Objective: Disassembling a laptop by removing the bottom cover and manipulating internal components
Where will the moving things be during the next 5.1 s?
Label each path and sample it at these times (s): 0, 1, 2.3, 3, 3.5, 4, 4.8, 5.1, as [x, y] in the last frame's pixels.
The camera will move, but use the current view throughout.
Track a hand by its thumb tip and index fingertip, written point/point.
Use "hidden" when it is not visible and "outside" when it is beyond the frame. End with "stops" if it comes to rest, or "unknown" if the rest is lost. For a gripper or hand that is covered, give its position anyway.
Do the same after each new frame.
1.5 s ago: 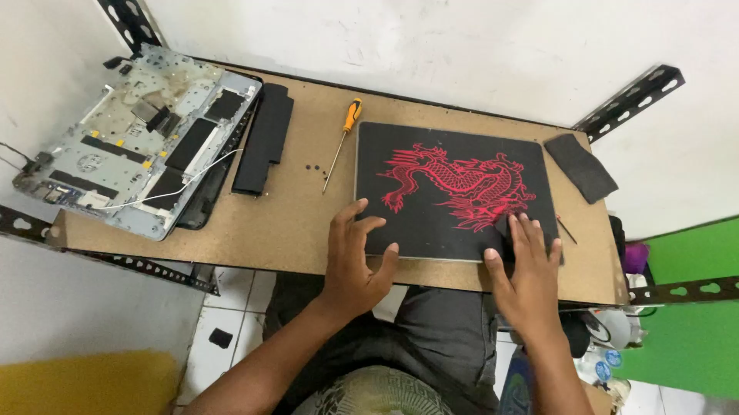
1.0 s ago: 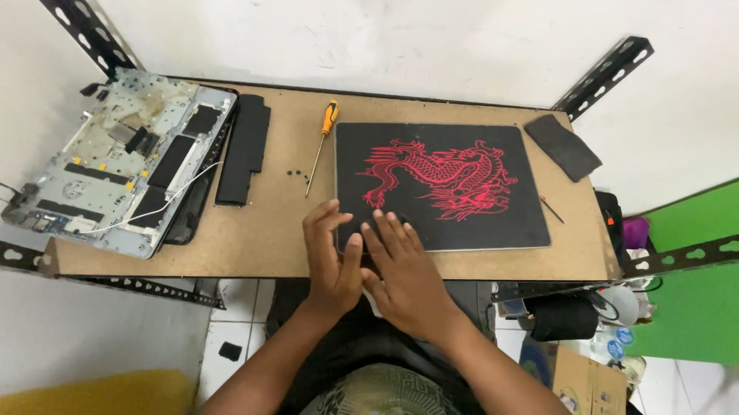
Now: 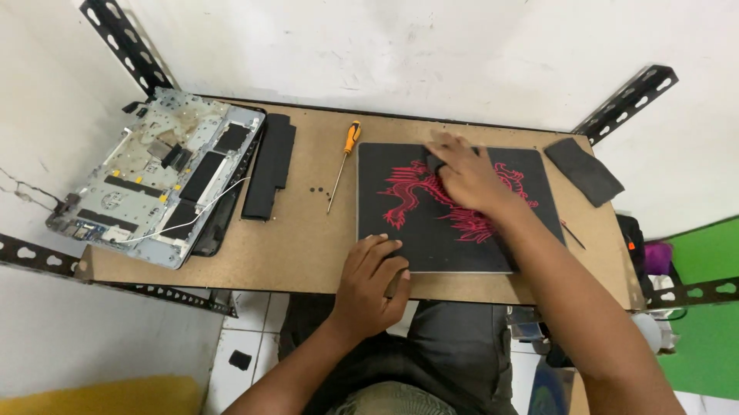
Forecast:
left hand: [407, 272]/[408, 265] [397, 275]/[388, 259] [409, 270]/[416, 256] [404, 273]/[389, 243] [413, 270]/[408, 247] [410, 269]/[412, 251] [412, 271]/[416, 260] [413, 271]/[416, 260]
right hand: [441, 169]/[423, 146] [358, 215]/[352, 181] [524, 181]/[525, 157] [375, 255]/[366, 211] [460, 230]/[442, 200] [516, 177]/[512, 148] [344, 186]/[346, 159] [381, 147]/[386, 130]

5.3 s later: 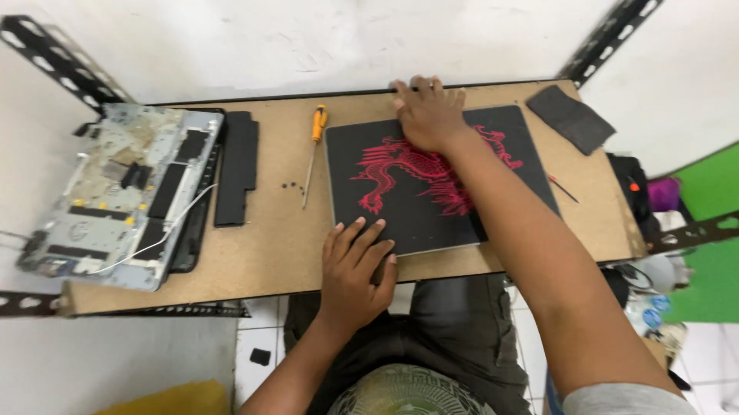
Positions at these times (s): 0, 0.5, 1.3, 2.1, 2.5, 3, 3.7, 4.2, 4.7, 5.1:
black laptop with red dragon lid: [434, 182] [434, 182] [434, 182] [436, 182] [437, 183] [448, 177] [455, 217] [473, 235] [461, 205] [459, 183]
black laptop bottom cover: hidden hidden hidden hidden hidden hidden hidden hidden [430, 246] [451, 211]
small dark wiping pad: hidden hidden hidden hidden hidden hidden hidden [504, 257] [499, 196] [483, 139]
left hand: [392, 255]/[394, 242] [390, 255]/[393, 241] [378, 250]/[376, 230] [376, 257]/[366, 227] [324, 224]/[316, 203] [336, 232]/[328, 212] [381, 320]/[350, 241] [361, 301]/[341, 261] [315, 239]/[322, 207] [291, 194]/[312, 184]
right hand: [396, 102]/[399, 86] [484, 110]/[487, 93] [418, 239]/[413, 199] [574, 203]/[562, 195] [496, 255]/[508, 217] [453, 241]/[451, 212] [452, 271]/[435, 231] [457, 285]/[441, 231] [447, 241]/[446, 199] [430, 156]/[432, 150]

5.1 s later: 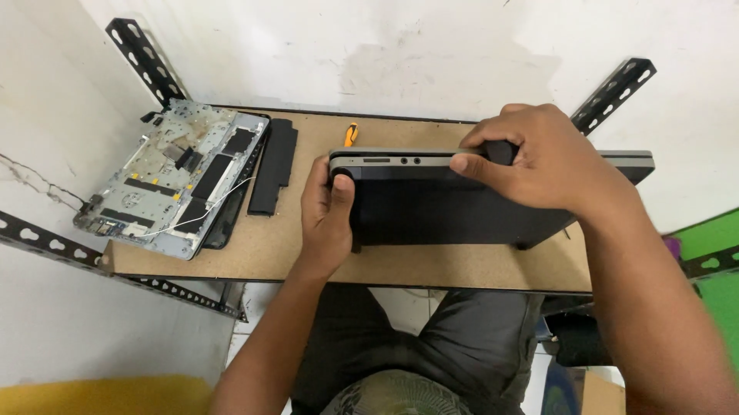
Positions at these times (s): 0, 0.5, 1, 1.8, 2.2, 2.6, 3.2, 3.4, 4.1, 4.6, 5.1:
black laptop with red dragon lid: [473, 196] [470, 191] [462, 184] [465, 189] [452, 185] [451, 177] stops
black laptop bottom cover: [468, 207] [464, 201] [455, 194] [467, 195] [455, 189] [454, 180] stops
small dark wiping pad: [499, 152] [495, 135] [550, 119] hidden hidden hidden hidden hidden hidden hidden hidden
left hand: [342, 175]/[354, 175] [343, 184]/[352, 181] [344, 187]/[352, 183] [345, 190]/[353, 183] [354, 183]/[351, 171] [365, 183]/[351, 164] [360, 182]/[349, 166] [358, 184]/[349, 167] [342, 194]/[341, 167] [340, 193]/[336, 169] [338, 195]/[333, 171]
right hand: [455, 160]/[456, 159] [476, 97]/[459, 134] [520, 90]/[515, 109] [612, 179]/[584, 178] [579, 188]/[571, 172] [564, 189]/[569, 174] [556, 192]/[567, 177] [557, 195]/[567, 176] [564, 196]/[565, 179] [560, 187]/[546, 182] [558, 192]/[543, 192]

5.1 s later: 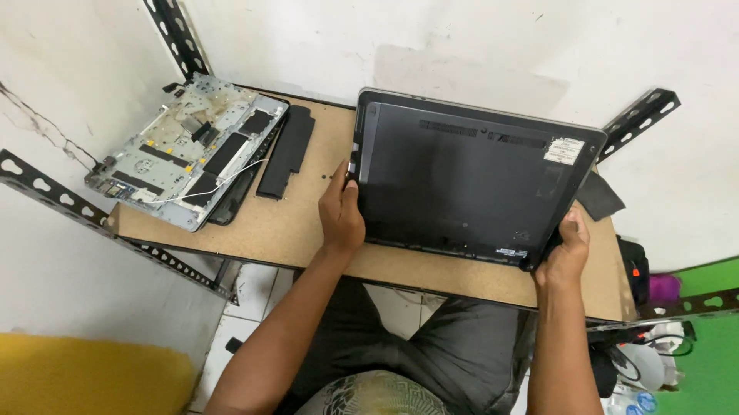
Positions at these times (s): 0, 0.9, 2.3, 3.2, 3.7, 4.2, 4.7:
black laptop with red dragon lid: [465, 181] [463, 185] [468, 196] [471, 194] [471, 195] [461, 189] [455, 204]
black laptop bottom cover: [465, 179] [463, 181] [468, 198] [471, 198] [471, 199] [461, 187] [456, 194]
left hand: [350, 185]/[348, 160] [350, 178]/[354, 162] [365, 135]/[361, 132] [368, 145]/[354, 114] [367, 146]/[351, 118] [372, 143]/[350, 110] [380, 178]/[352, 143]
right hand: [568, 209]/[553, 208] [568, 213]/[553, 219] [580, 222]/[563, 238] [584, 228]/[560, 218] [583, 228]/[559, 217] [564, 217]/[556, 234] [558, 225]/[542, 234]

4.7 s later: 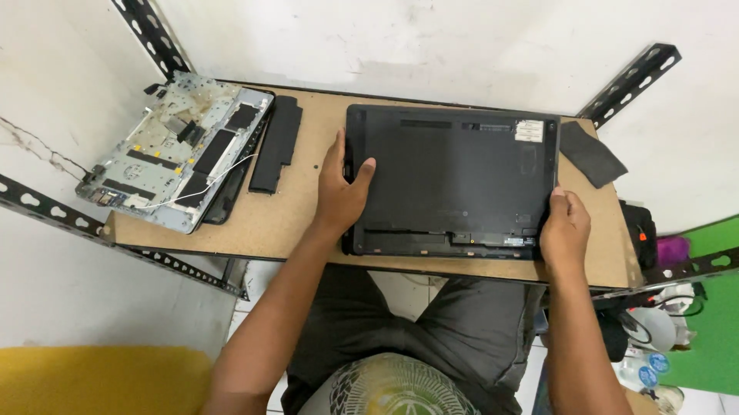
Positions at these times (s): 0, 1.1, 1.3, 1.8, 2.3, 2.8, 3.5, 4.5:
black laptop with red dragon lid: [450, 182] [450, 199] [450, 200] [455, 195] [463, 189] stops
black laptop bottom cover: [450, 172] [450, 188] [450, 188] [454, 183] [463, 179] stops
small dark wiping pad: hidden [551, 219] [554, 220] [598, 217] [581, 242] [577, 243] [586, 240] [554, 216]
left hand: [371, 162]/[340, 128] [400, 188]/[371, 146] [398, 185]/[370, 146] [391, 241]/[383, 194] [420, 281]/[419, 216] [440, 266]/[449, 224] [439, 230]/[428, 230] [400, 226]/[394, 207]
right hand: [558, 195]/[542, 205] [528, 207]/[540, 212] [531, 208]/[545, 209] [579, 205]/[580, 197] [565, 243]/[559, 229] [560, 251]/[553, 229] [563, 239]/[565, 225] [531, 220]/[547, 218]

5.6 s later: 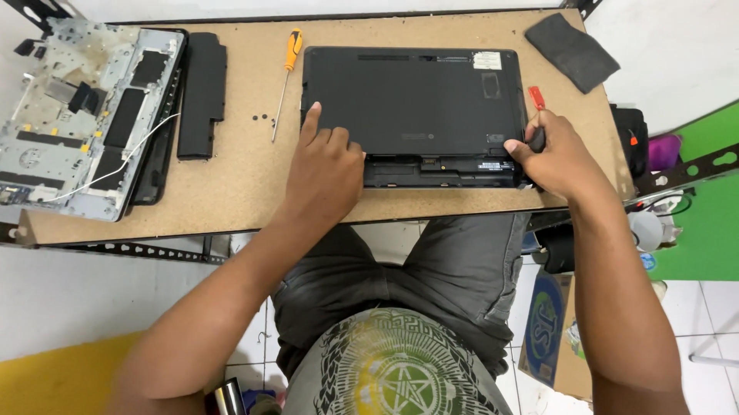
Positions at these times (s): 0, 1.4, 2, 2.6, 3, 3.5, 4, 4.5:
black laptop bottom cover: [412, 103] [412, 100] [413, 96] [409, 89] [409, 80] [426, 28] outside outside
small dark wiping pad: [537, 139] [535, 142] [541, 144] [539, 146] [543, 150] [551, 151] stops
left hand: [357, 151]/[345, 168] [351, 157]/[350, 164] [347, 146]/[351, 138] [366, 144]/[363, 120] [364, 128]/[359, 118] [366, 26]/[362, 34] outside outside
right hand: [512, 144]/[530, 144] [512, 145]/[525, 145] [515, 145]/[528, 147] [508, 144]/[527, 133] [510, 141]/[528, 133] [529, 138]/[534, 137] stops

